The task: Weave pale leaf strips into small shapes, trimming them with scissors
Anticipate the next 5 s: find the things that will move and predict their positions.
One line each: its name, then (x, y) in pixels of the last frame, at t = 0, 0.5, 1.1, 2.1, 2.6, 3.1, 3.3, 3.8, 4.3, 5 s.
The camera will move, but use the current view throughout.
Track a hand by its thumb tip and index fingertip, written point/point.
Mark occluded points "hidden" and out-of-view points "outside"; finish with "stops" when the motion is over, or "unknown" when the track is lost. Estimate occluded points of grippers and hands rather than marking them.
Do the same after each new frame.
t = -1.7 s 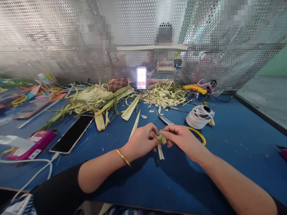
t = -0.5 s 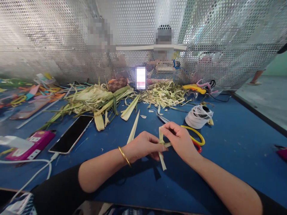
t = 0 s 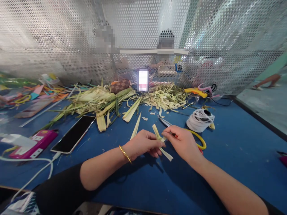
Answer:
woven pale leaf cross: (161, 140) (158, 134) (158, 132) (156, 131) (158, 133) (158, 137) (159, 140) (161, 152) (164, 153) (161, 141)
left hand: (171, 144)/(165, 150) (168, 136)/(158, 143) (167, 135)/(161, 140) (160, 124)/(158, 132) (165, 133)/(160, 134) (167, 133)/(159, 141) (166, 139)/(163, 144) (172, 147)/(168, 158) (171, 150)/(161, 161) (167, 137)/(166, 146)
right hand: (164, 132)/(164, 136) (154, 150)/(149, 146) (160, 143)/(155, 141) (162, 133)/(164, 135) (161, 139)/(167, 148) (163, 129)/(166, 134) (163, 131)/(165, 132) (158, 138)/(161, 144) (163, 133)/(164, 138) (164, 131)/(168, 138)

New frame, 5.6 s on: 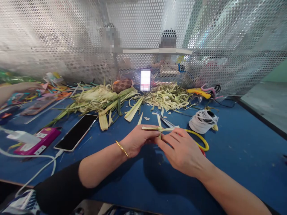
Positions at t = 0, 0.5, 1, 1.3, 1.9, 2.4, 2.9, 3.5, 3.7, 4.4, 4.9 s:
woven pale leaf cross: (161, 130) (160, 132) (160, 132) (163, 127) (159, 132) (159, 131) (168, 141) (161, 133) (162, 134) (160, 130) (158, 129)
left hand: (166, 134)/(164, 131) (167, 135)/(162, 132) (164, 133)/(160, 130) (156, 121)/(164, 126) (166, 134)/(163, 131) (164, 128)/(162, 128) (172, 141)/(168, 141) (167, 132)/(163, 134) (168, 134)/(163, 137) (160, 126)/(161, 133) (159, 126)/(162, 129)
right hand: (163, 147)/(155, 141) (161, 145)/(162, 152) (161, 147)/(161, 154) (166, 144)/(163, 148) (160, 152)/(160, 157) (167, 140)/(166, 143) (168, 130)/(169, 135) (163, 136)/(168, 146) (166, 134)/(169, 144) (171, 128)/(172, 141) (179, 121)/(173, 134)

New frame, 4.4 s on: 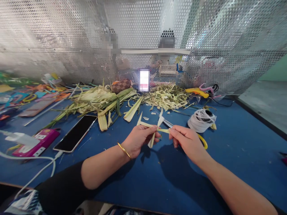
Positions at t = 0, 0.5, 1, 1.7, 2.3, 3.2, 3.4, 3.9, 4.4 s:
woven pale leaf cross: (157, 130) (157, 128) (162, 136) (158, 131) (157, 125) (159, 125) (157, 133) stops
rolled corn husk bundle: (213, 126) (213, 126) (213, 126) (213, 126) (213, 126) (211, 111) (229, 106) (188, 114) (179, 118)
left hand: (158, 126)/(160, 133) (158, 125)/(160, 128) (166, 132)/(165, 135) (164, 130)/(161, 131) (157, 128)/(158, 125) (162, 138)/(165, 125) (170, 159)/(166, 134) (182, 127)/(180, 124) (179, 126)/(171, 128)
right hand: (169, 128)/(171, 140) (178, 120)/(171, 133) (169, 126)/(168, 130) (165, 133)/(168, 140) (169, 129)/(170, 134) (210, 115)/(214, 118) (223, 109)/(223, 112) (187, 126)/(186, 117) (183, 124)/(179, 124)

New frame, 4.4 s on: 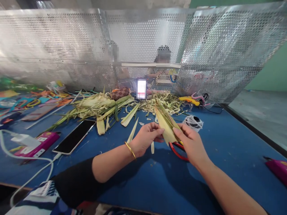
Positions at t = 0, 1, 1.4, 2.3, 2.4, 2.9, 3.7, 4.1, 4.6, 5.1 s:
rolled corn husk bundle: (168, 122) (170, 123) (215, 105) (204, 134) stops
wide pale husk leaf: (165, 128) (159, 132) (161, 132) (153, 110) (153, 109) (152, 114) (160, 128) (155, 131) (153, 133) (151, 130)
left hand: (168, 129)/(162, 131) (163, 135)/(164, 129) (168, 136)/(162, 129) (155, 110)/(151, 113) (153, 109)/(150, 111) (151, 109)/(152, 108) (156, 108)/(155, 114) (156, 109)/(153, 117) (156, 112)/(154, 118) (154, 113)/(153, 118)
right hand: (171, 128)/(170, 128) (174, 127)/(172, 126) (219, 114)/(220, 111) (152, 112)/(153, 112) (152, 111)/(153, 111) (157, 115)/(149, 109) (157, 111)/(159, 118) (158, 111)/(158, 113) (157, 113)/(158, 115) (158, 114)/(158, 117)

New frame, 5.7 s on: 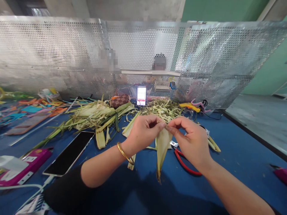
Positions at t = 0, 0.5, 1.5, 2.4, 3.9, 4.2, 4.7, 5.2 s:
wide pale husk leaf: (162, 146) (161, 140) (159, 138) (160, 132) (157, 122) (152, 120) (141, 114) (149, 119)
narrow pale husk strip: hidden hidden hidden hidden (165, 123) (171, 126) (239, 125) (224, 151)
left hand: (165, 124)/(165, 130) (166, 120)/(163, 130) (163, 119)/(161, 128) (162, 120)/(159, 129) (160, 122)/(158, 130) (155, 117)/(152, 126) (145, 111)/(143, 119) (154, 120)/(154, 124)
right hand: (169, 126)/(168, 130) (166, 124)/(168, 127) (163, 126)/(165, 124) (162, 126)/(164, 129) (159, 130)/(163, 135) (165, 128)/(166, 132) (236, 124)/(238, 117) (225, 139)/(232, 145)

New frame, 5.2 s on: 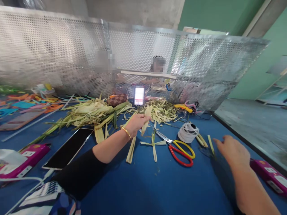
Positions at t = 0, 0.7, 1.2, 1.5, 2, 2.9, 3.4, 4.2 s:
red and yellow scissors: (176, 147) (172, 138) (169, 130) (174, 135) stops
wide pale husk leaf: (147, 117) (147, 116) (148, 117) (150, 118) (154, 121) (152, 123) (152, 124) (152, 125)
left hand: (152, 118)/(151, 121) (148, 119)/(150, 120) (149, 118)/(150, 121) (152, 116)/(150, 123) (154, 120)/(154, 125) (155, 119)/(154, 123) (155, 119)/(154, 123) (158, 123)/(157, 126)

